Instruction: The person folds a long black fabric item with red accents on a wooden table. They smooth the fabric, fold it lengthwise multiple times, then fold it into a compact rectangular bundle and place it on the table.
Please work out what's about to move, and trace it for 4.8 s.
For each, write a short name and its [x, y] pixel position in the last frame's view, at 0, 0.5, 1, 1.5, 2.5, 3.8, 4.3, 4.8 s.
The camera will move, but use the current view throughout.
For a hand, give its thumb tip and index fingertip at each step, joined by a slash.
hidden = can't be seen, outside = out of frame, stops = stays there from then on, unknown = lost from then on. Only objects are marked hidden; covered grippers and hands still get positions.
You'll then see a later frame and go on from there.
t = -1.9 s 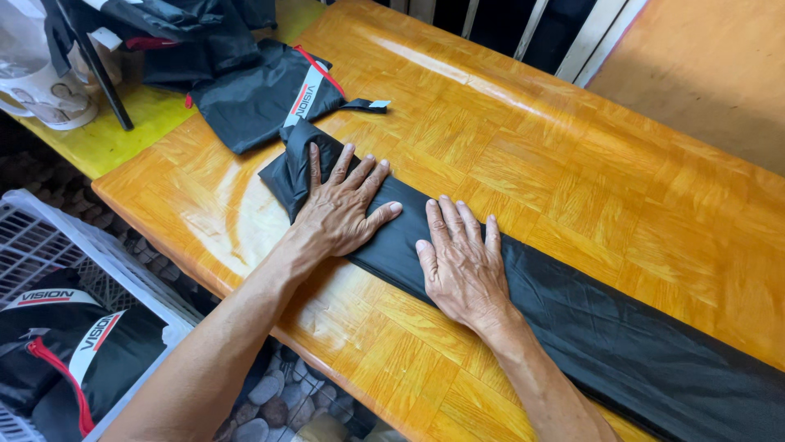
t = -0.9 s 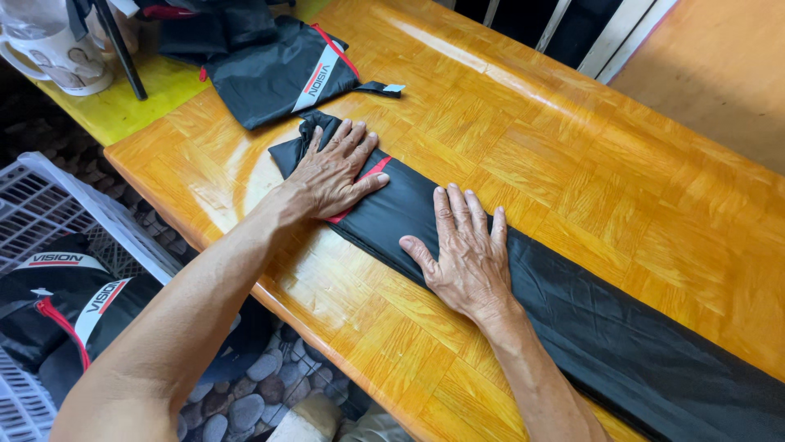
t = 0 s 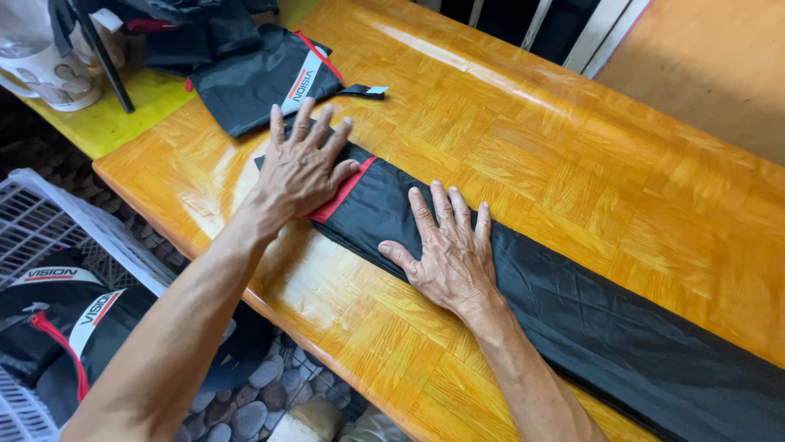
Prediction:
long black fabric with red accent: [527, 282] [523, 275] [531, 281] [564, 307] [566, 317] [530, 299] [549, 313] [567, 316]
left hand: [362, 162]/[350, 120] [386, 187]/[375, 146] [369, 152]/[339, 117] [430, 233]/[430, 177] [475, 247]/[478, 202] [504, 311]/[526, 245] [598, 377]/[632, 311] [586, 381]/[629, 307]
right hand: [381, 247]/[413, 191] [383, 247]/[413, 193] [384, 249]/[415, 191] [407, 271]/[454, 206] [418, 282]/[469, 215] [516, 350]/[579, 271] [573, 381]/[648, 309] outside

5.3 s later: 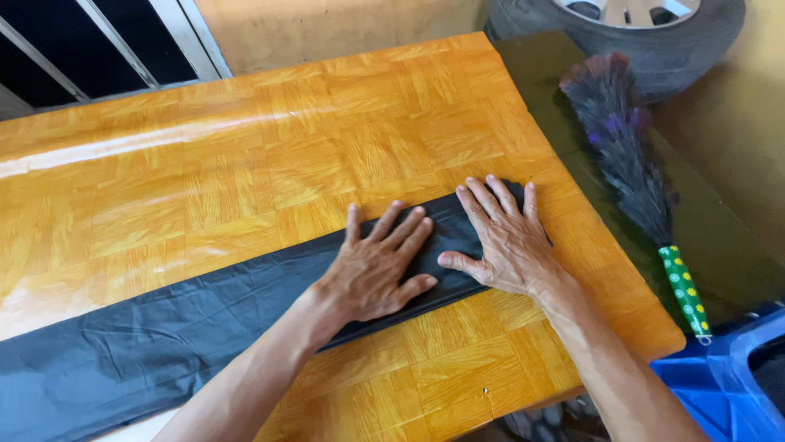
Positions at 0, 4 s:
left hand: [432, 282]/[427, 224] [442, 283]/[446, 224]
right hand: [442, 258]/[460, 188] outside

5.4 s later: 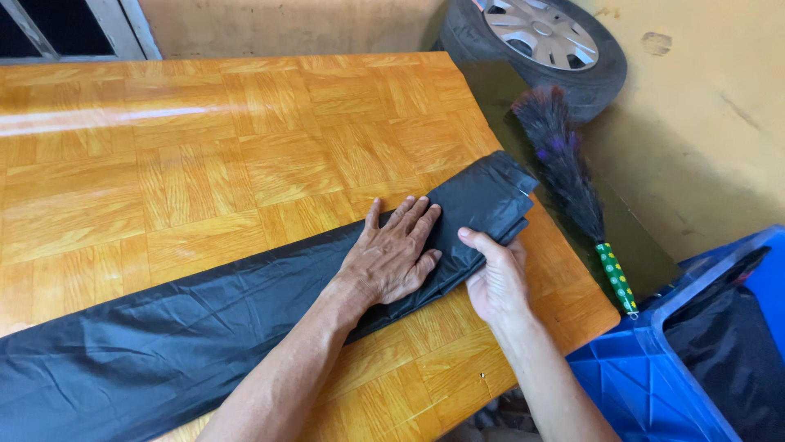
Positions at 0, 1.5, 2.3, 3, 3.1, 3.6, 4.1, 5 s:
long black fabric with red accent: [258, 309] [225, 329] [246, 323] [214, 340] [214, 336] [214, 337] [231, 331] [212, 338]
left hand: [436, 261]/[437, 211] [389, 228]/[387, 198] [365, 239]/[367, 228] [377, 286]/[379, 229] [381, 285]/[377, 229] [391, 281]/[374, 232] [382, 285]/[385, 234] [392, 287]/[390, 240]
right hand: [453, 228]/[472, 209] [381, 247]/[390, 202] [369, 256]/[386, 204] [374, 260]/[386, 208] [374, 259]/[387, 208] [396, 246]/[397, 206] [378, 263]/[397, 213] [402, 240]/[405, 206]

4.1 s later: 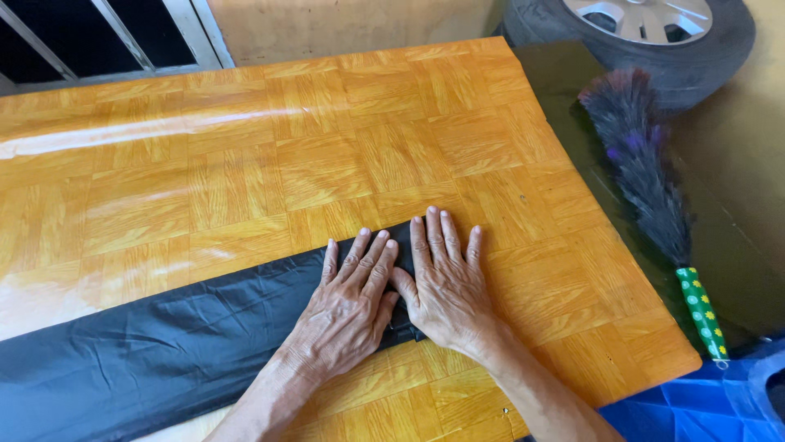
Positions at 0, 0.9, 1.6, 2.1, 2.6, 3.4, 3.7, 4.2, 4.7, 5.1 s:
long black fabric with red accent: [239, 331] [224, 336] [226, 335] [210, 343] [177, 353] [75, 395] [58, 399] [41, 406] [76, 406] [68, 414]
left hand: [394, 297]/[397, 244] [402, 300]/[403, 251] [399, 302]/[398, 249] [395, 303]/[392, 250] [371, 288]/[375, 266] [323, 290]/[317, 293] [250, 215]/[277, 246] [264, 260]/[252, 279] [276, 277]/[285, 265] [277, 273]/[273, 242]
right hand: [393, 272]/[416, 220] [421, 249]/[428, 212] [427, 216]/[418, 207] [423, 239]/[426, 215] [439, 279]/[449, 250] [349, 338]/[318, 279] [367, 352]/[295, 297] [374, 349]/[291, 310] [393, 354]/[334, 288] [309, 307]/[312, 247]

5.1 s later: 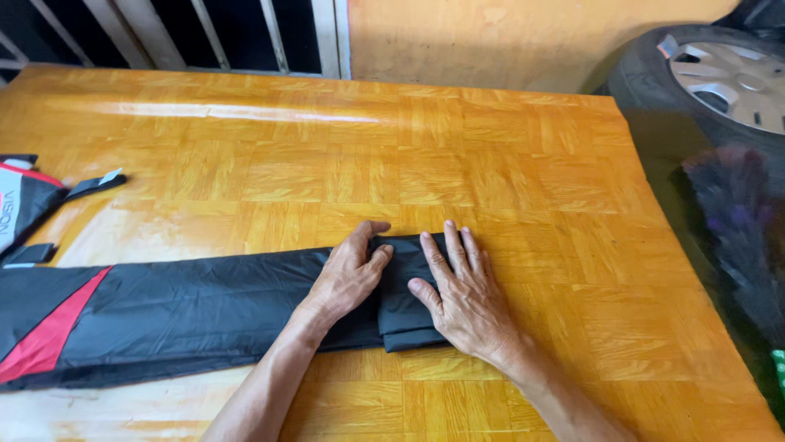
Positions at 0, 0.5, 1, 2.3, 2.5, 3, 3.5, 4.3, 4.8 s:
long black fabric with red accent: [221, 309] [236, 290] [286, 272] [280, 272] [286, 272] [289, 273] [286, 275] [288, 271] [302, 272]
left hand: [391, 248]/[388, 223] [411, 293]/[392, 235] [455, 294]/[448, 240] [455, 300]/[444, 239] [456, 300]/[446, 238] [454, 298]/[444, 238] [458, 306]/[442, 237] [449, 308]/[435, 243] [443, 292]/[438, 238]
right hand: [412, 282]/[423, 234] [439, 285]/[451, 233] [466, 277]/[481, 231] [488, 238]/[499, 219] [500, 214]/[494, 220] [476, 223]/[490, 209] [444, 260]/[444, 221] stops

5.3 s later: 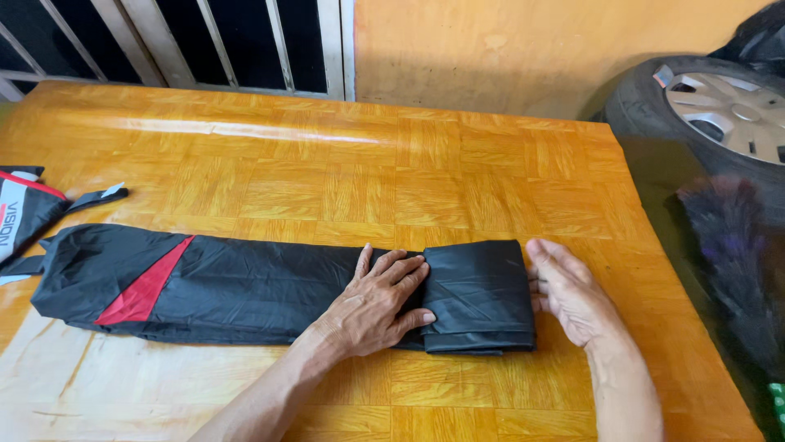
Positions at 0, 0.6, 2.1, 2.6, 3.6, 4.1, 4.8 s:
long black fabric with red accent: [288, 295] [255, 290] [316, 306] [321, 303] [312, 303] [319, 303] [333, 295]
left hand: [433, 318]/[427, 267] [412, 314]/[420, 275] [408, 297]/[418, 262] [421, 309]/[420, 263] [424, 318]/[413, 263] [409, 307]/[409, 263] [294, 342]/[243, 339]
right hand: [530, 243]/[527, 246] [457, 209]/[424, 208] [394, 324]/[433, 265] [415, 336]/[423, 272] [432, 280]/[441, 241] [410, 289]/[407, 249] [407, 287]/[400, 243]

